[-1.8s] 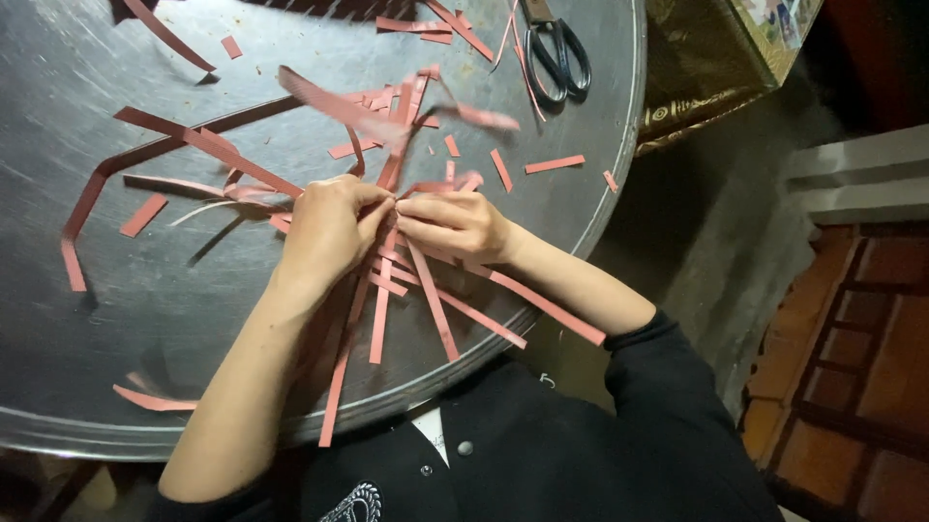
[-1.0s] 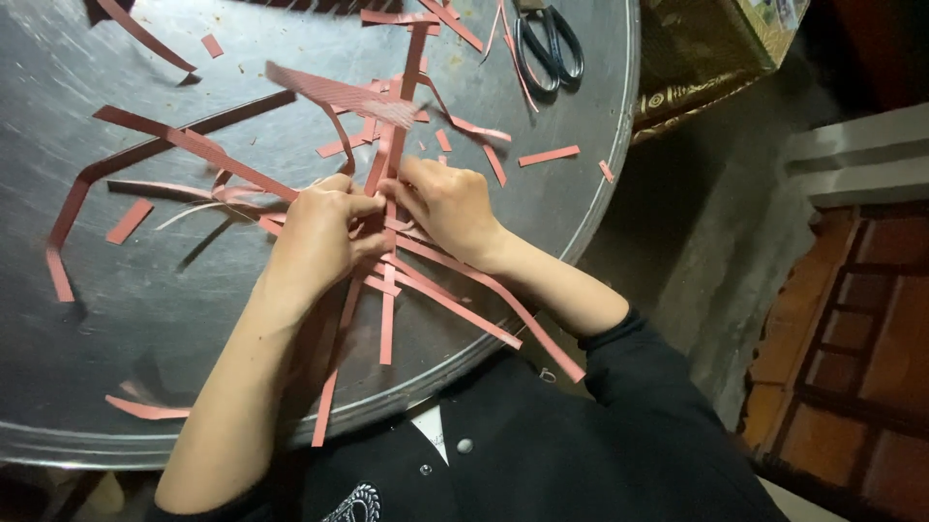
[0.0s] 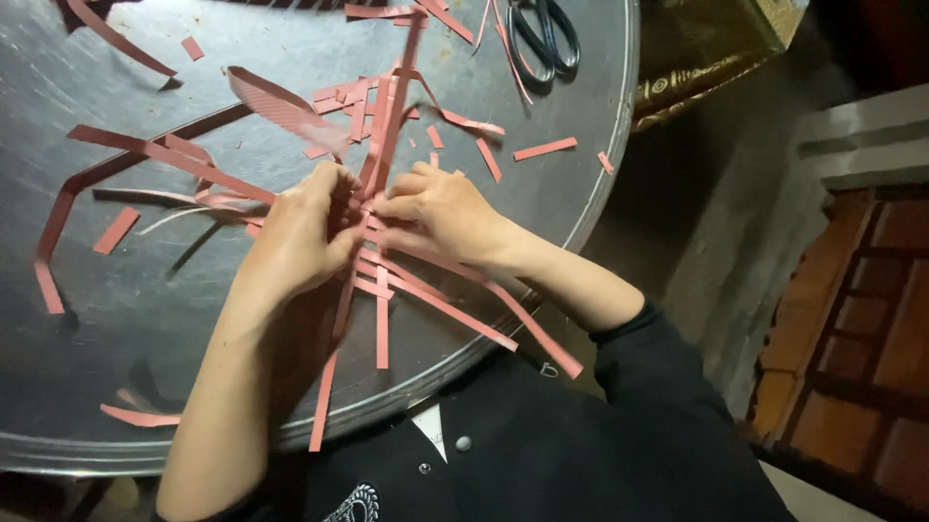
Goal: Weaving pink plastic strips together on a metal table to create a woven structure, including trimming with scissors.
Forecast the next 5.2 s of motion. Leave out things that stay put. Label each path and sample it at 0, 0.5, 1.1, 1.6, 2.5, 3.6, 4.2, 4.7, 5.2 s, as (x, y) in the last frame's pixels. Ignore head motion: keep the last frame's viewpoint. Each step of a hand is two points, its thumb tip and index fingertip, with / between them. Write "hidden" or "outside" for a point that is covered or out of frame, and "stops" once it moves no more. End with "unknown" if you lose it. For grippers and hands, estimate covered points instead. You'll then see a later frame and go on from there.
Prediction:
pink woven strip piece: (370, 239) (367, 243) (360, 247) (357, 240) (366, 219) (358, 215) stops
left hand: (360, 241)/(354, 193) (350, 233)/(345, 188) (339, 233)/(351, 195) (346, 265)/(322, 215) (379, 247)/(333, 203) (335, 212)/(309, 196) (334, 210)/(326, 191) (328, 199)/(326, 167) (333, 203)/(331, 169)
right hand: (377, 240)/(381, 219) (380, 244)/(382, 225) (369, 240)/(385, 216) (389, 227)/(363, 199) (390, 249)/(382, 210) (393, 229)/(384, 207) (399, 231)/(395, 206) (397, 230)/(354, 183) (396, 236)/(345, 139)

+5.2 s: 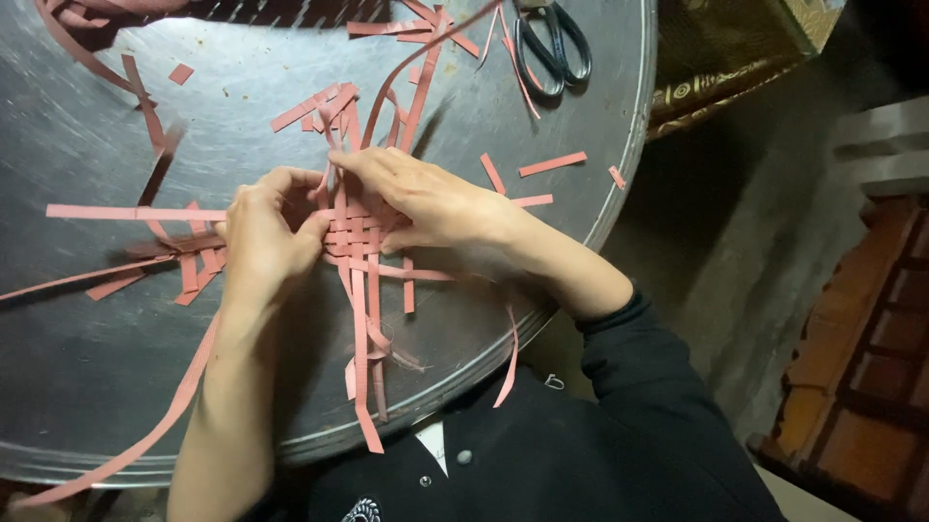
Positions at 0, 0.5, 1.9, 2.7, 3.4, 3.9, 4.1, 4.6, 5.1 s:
pink woven strip piece: (353, 232) (353, 233) (339, 230) (362, 239) (370, 228) (363, 229) (364, 239) (374, 230) (372, 235)
left hand: (327, 222)/(324, 187) (319, 221)/(339, 202) (303, 232)/(318, 205) (341, 196)/(354, 193) (337, 189)/(344, 188) (337, 186)/(342, 187) (351, 201)/(355, 191) (354, 199)/(356, 209) (356, 193)/(335, 185)
right hand: (390, 255)/(335, 160) (378, 253)/(345, 173) (349, 244)/(360, 217) (358, 250)/(370, 214) (404, 135)/(381, 118) (359, 187)/(349, 181) (369, 199)/(346, 213) (381, 181)/(372, 178) (381, 203)/(386, 216)

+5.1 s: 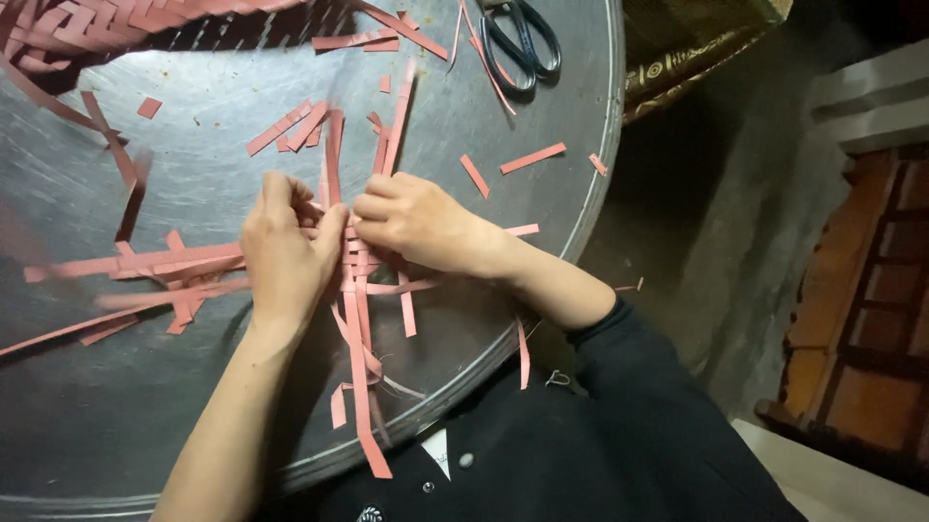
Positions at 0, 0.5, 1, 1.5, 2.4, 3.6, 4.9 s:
left hand: (338, 210)/(316, 205) (343, 223)/(341, 213) (342, 232)/(352, 218) (337, 229)/(340, 205) (341, 236)/(332, 216) (329, 246)/(351, 221) (329, 237)/(339, 213)
right hand: (364, 218)/(370, 230) (387, 231)/(383, 215) (379, 217)/(381, 218) (380, 229)/(364, 221) (391, 222)/(383, 205) (391, 225)/(410, 218) (519, 57)/(532, 31)

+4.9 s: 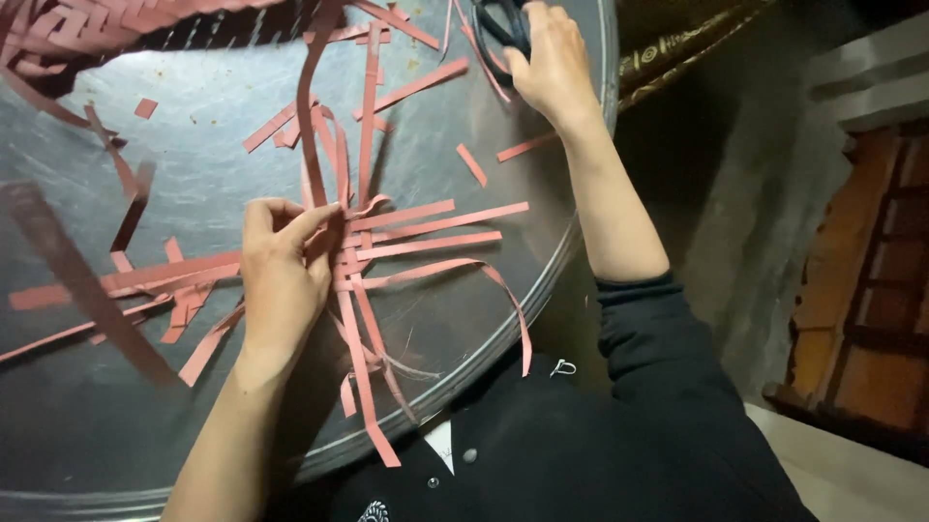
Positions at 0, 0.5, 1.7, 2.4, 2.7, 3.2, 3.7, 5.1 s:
dark-handled scissors: (504, 26) (546, 34) (433, 323) (438, 331) (439, 329) (424, 324) (415, 322) (472, 75)
left hand: (328, 229)/(337, 205) (326, 232)/(324, 211) (328, 236)/(320, 218) (328, 237)/(323, 216) stops
right hand: (512, 43)/(523, 16) (552, 85)/(564, 71) (444, 314)/(442, 364) (448, 327)/(448, 373) (451, 328)/(448, 372) (425, 319)/(440, 367) (426, 307)/(422, 365) (477, 120)/(504, 112)

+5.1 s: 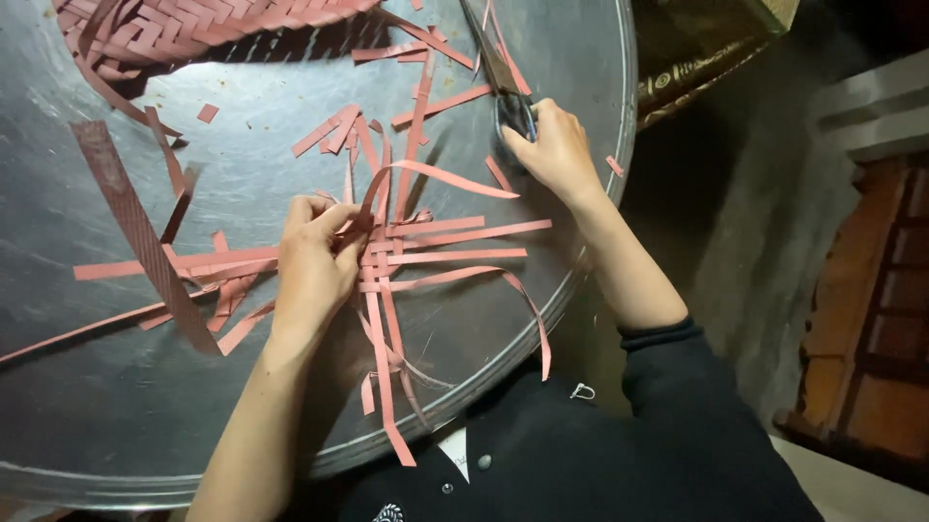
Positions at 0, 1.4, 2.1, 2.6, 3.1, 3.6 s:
left hand: (362, 231)/(369, 217) (360, 228)/(365, 218) (363, 230)/(368, 224) (360, 239)/(366, 230) (368, 234)/(317, 193) (344, 231)/(337, 220)
right hand: (507, 132)/(532, 126) (414, 231)/(433, 223) (393, 218)/(392, 210) (382, 233)/(371, 222) (383, 238)/(375, 229) (383, 242)/(375, 238)

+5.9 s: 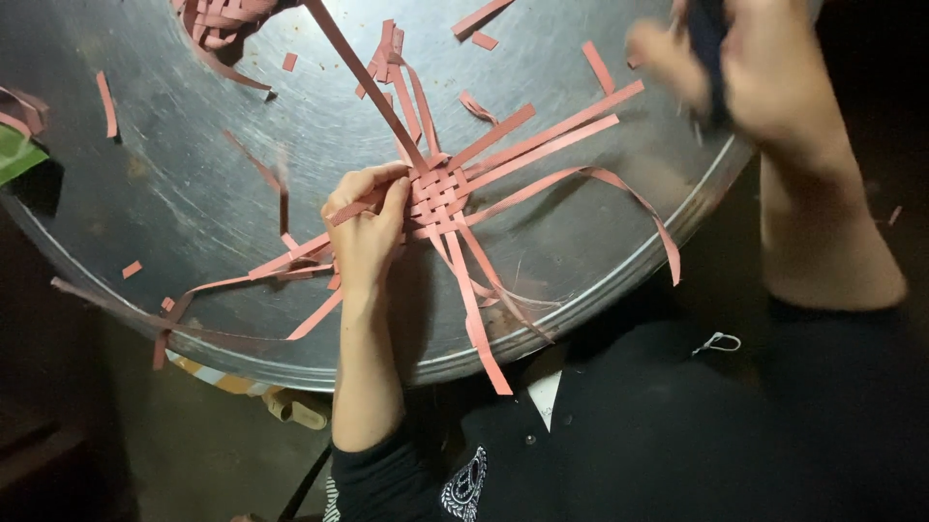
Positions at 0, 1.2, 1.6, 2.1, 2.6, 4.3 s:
dark-handled scissors: hidden (530, 261) (530, 264) (512, 253) (519, 251) hidden
left hand: (403, 179)/(409, 172) (404, 180)/(401, 173) (404, 179)/(397, 170) (419, 186)/(415, 178) (405, 183)/(404, 175) (384, 197)/(406, 160)

